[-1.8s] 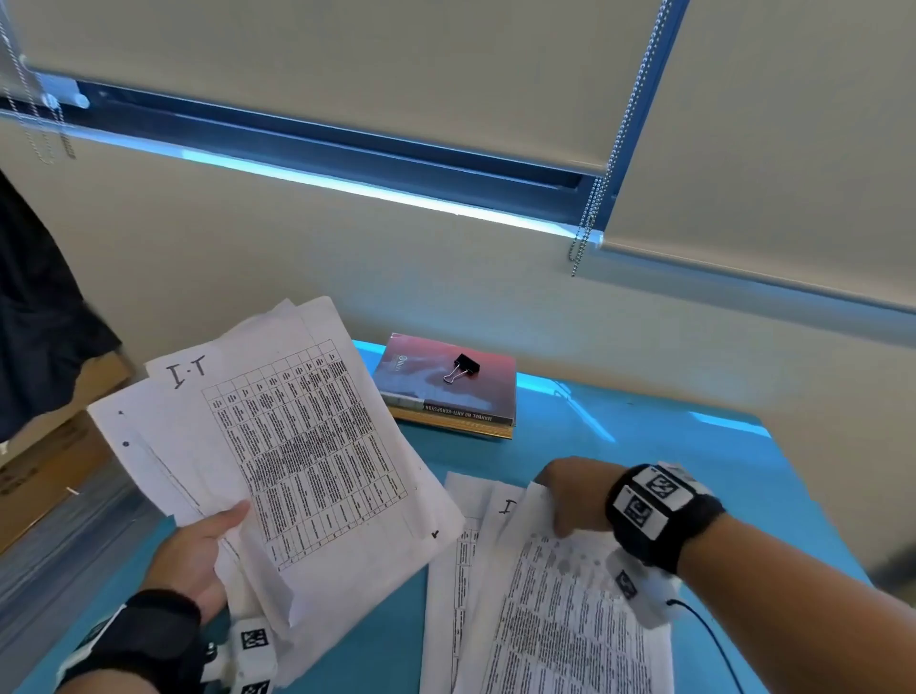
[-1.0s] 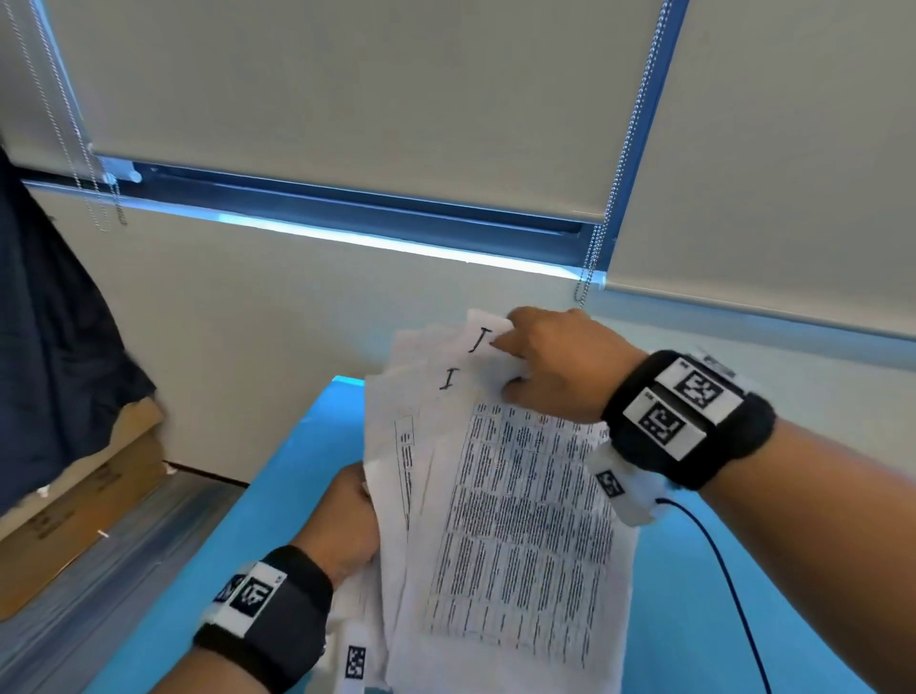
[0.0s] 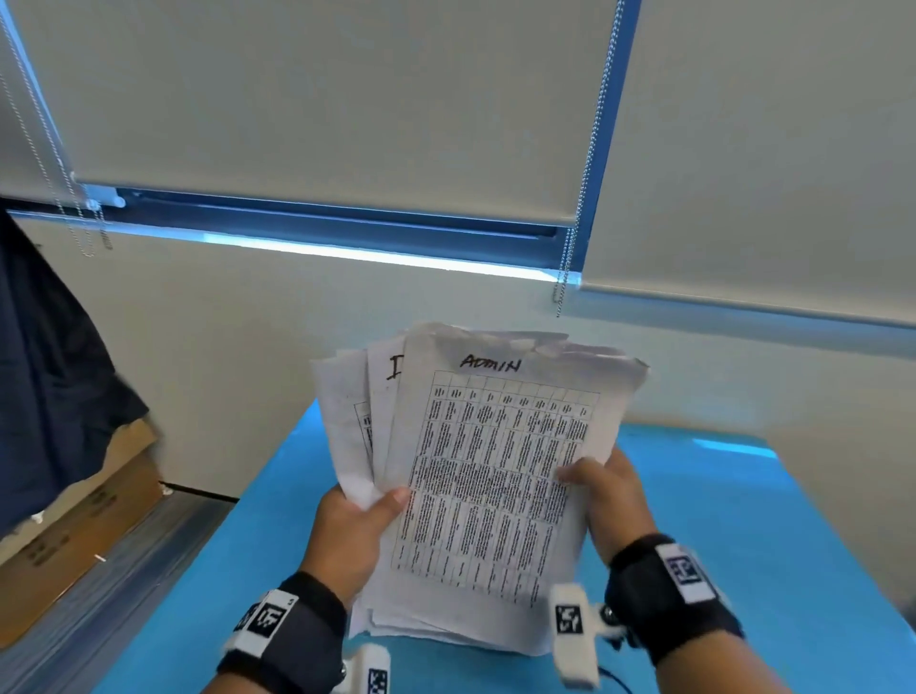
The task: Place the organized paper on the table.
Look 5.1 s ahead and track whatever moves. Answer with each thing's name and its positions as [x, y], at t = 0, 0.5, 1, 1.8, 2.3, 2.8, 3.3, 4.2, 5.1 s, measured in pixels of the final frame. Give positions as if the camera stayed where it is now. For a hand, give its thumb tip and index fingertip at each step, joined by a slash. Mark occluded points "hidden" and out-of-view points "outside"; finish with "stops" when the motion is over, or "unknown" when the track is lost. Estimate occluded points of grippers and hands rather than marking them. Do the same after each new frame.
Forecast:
stack of printed papers marked ADMIN: [479, 486] [468, 445] [495, 432] [465, 498] [451, 510] [450, 511] [445, 516] [430, 515] [448, 478]
left hand: [402, 489]/[400, 472] [408, 447]/[398, 417] [390, 484]/[338, 457] [365, 500]/[368, 481] [365, 518]/[362, 488] [372, 528]/[367, 483] [367, 501]/[366, 481] [450, 447]/[447, 456] [408, 491]/[408, 472]
right hand: [563, 465]/[563, 435] [542, 431]/[540, 406] [546, 440]/[549, 422] [576, 484]/[575, 464] [564, 479]/[566, 408] [485, 469]/[467, 377] [523, 460]/[515, 440] [512, 420]/[507, 418] [520, 487]/[509, 472]

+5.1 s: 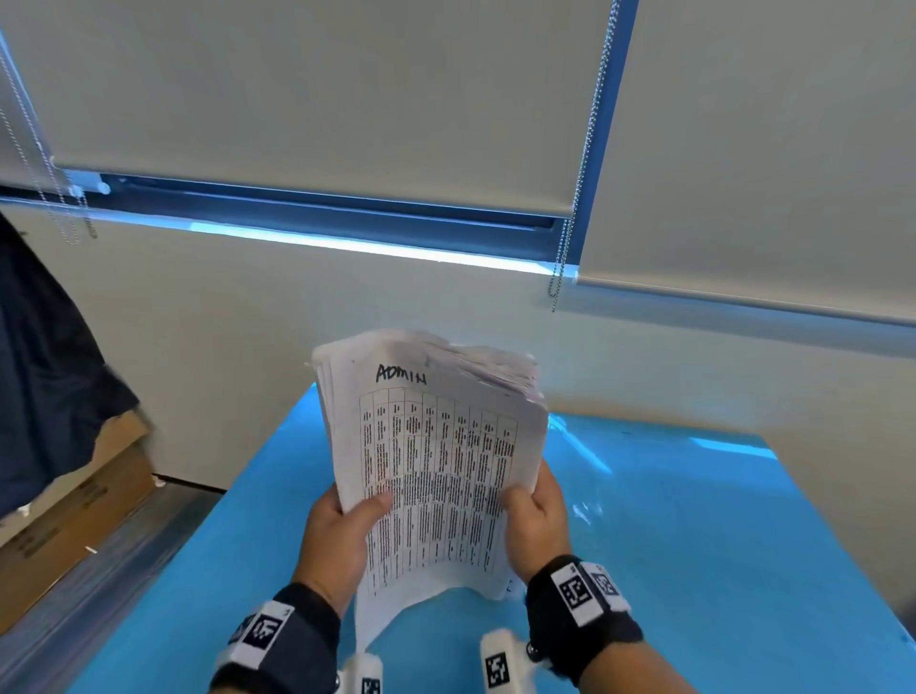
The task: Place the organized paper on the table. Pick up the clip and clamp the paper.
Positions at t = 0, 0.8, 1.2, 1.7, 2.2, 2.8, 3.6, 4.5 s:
stack of printed papers marked ADMIN: [434, 479] [434, 582] [435, 601] [432, 551] stops
black binder clip: [454, 404] [454, 404] [454, 404] [454, 404] [437, 408] [439, 433] [471, 532] [445, 514]
left hand: [391, 493]/[390, 473] [369, 572]/[374, 571] [370, 589]/[354, 587] [464, 597]/[444, 538] [464, 568]/[461, 554] [477, 616]/[472, 555] [471, 545]/[449, 532] [437, 517]/[452, 507]
right hand: [508, 491]/[497, 474] [509, 549]/[510, 548] [510, 568]/[521, 568] [468, 454]/[478, 422] [424, 444]/[438, 428] [449, 463]/[442, 443] [471, 496]/[483, 508] [454, 516]/[452, 528]

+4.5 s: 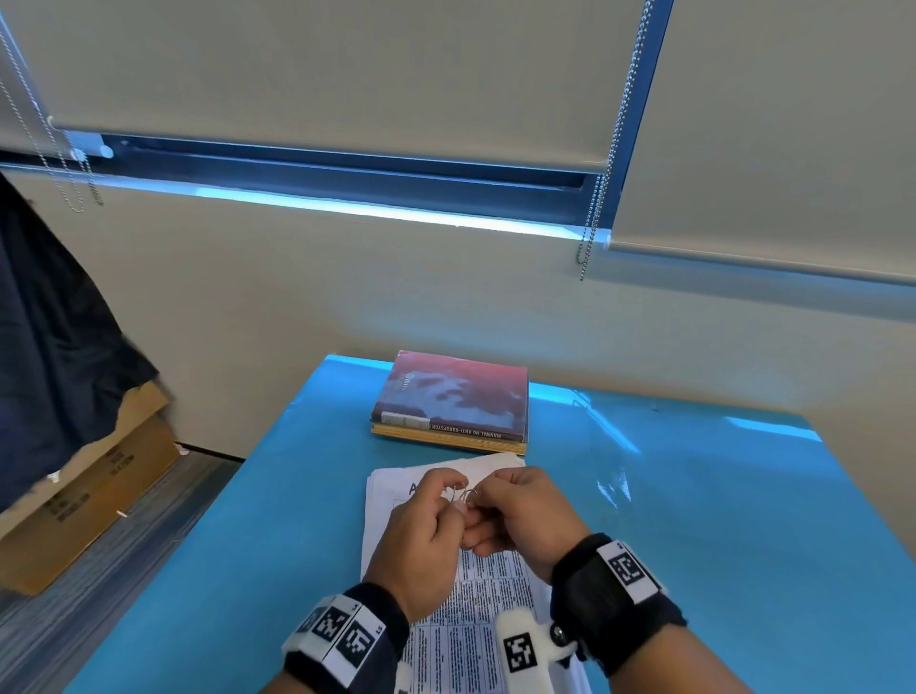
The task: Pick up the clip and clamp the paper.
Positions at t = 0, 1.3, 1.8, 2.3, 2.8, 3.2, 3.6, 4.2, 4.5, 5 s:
stack of printed papers marked ADMIN: [469, 601] [469, 601] [469, 601] [447, 545] [444, 541] [440, 549] [439, 553] [444, 557] [448, 558] [454, 559]
black binder clip: [465, 501] [446, 501] [463, 519] [467, 528] [467, 465] [453, 459] [448, 464] [456, 468] [461, 468] [468, 467]
left hand: [456, 501]/[472, 492] [451, 508]/[445, 504] [440, 463]/[443, 450] [436, 472]/[425, 473] [432, 463]/[426, 474] [431, 459]/[420, 478] [433, 457]/[421, 476] [439, 464]/[446, 458] [445, 463]/[446, 465] [451, 460]/[458, 460]
right hand: [474, 501]/[472, 514] [449, 510]/[461, 522] [464, 504]/[480, 522] [465, 507]/[478, 525] [466, 463]/[468, 451] [454, 453]/[459, 449] [449, 460]/[454, 448] [462, 478]/[441, 430] [472, 468]/[462, 472] [456, 488]/[472, 469]

